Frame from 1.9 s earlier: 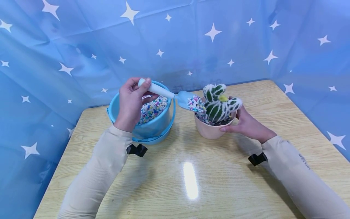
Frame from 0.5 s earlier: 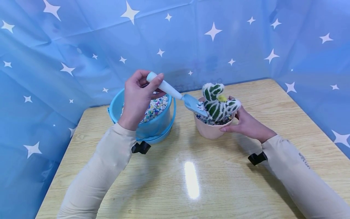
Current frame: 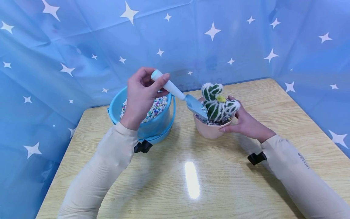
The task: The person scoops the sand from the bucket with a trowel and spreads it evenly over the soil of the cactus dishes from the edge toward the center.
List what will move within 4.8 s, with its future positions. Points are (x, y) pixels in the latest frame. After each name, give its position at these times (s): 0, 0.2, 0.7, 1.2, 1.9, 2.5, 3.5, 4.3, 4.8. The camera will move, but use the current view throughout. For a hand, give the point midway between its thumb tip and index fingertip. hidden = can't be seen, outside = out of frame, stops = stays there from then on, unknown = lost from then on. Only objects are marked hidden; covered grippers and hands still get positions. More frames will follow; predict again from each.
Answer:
light blue trowel with white handle: (181, 96) (182, 96) (165, 91) (113, 90) (110, 91) (114, 91) (111, 100) (111, 104) (112, 104)
left hand: (169, 75) (171, 75) (145, 70) (92, 68) (108, 69) (115, 73) (94, 82) (93, 92) (92, 96)

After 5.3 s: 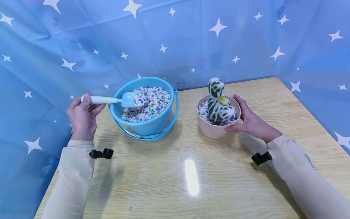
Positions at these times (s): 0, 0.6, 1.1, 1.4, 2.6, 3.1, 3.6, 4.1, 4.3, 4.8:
light blue trowel with white handle: (114, 100) (110, 100) (116, 96) (125, 94) (154, 91) (162, 92) (169, 94) (171, 96) (173, 97) (174, 98)
left hand: (93, 93) (87, 95) (93, 91) (102, 87) (129, 82) (140, 81) (146, 81) (150, 82) (152, 82) (153, 82)

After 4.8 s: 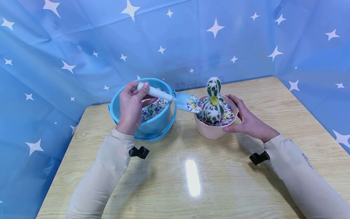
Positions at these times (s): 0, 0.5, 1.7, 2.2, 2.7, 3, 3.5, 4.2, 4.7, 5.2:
light blue trowel with white handle: (171, 98) (171, 99) (173, 100) (174, 99) (175, 100) (176, 99) (168, 95) (106, 88) (113, 90) (110, 94)
left hand: (150, 83) (152, 84) (155, 82) (157, 81) (160, 79) (163, 77) (150, 74) (99, 70) (107, 77) (96, 80)

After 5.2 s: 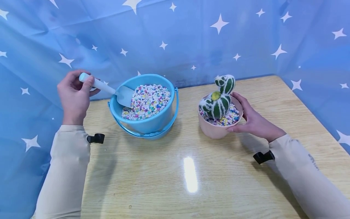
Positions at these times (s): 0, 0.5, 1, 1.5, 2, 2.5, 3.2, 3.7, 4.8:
light blue trowel with white handle: (110, 90) (110, 92) (110, 93) (113, 95) (113, 96) (110, 97) (119, 92) (140, 91) (173, 96)
left hand: (96, 75) (94, 76) (94, 77) (93, 81) (92, 86) (86, 91) (93, 88) (113, 85) (151, 84)

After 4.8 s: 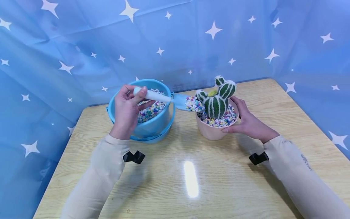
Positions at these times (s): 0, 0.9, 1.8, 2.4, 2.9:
light blue trowel with white handle: (168, 100) (174, 97) (175, 96) (142, 87) (106, 90)
left hand: (147, 88) (158, 83) (160, 78) (119, 73) (80, 72)

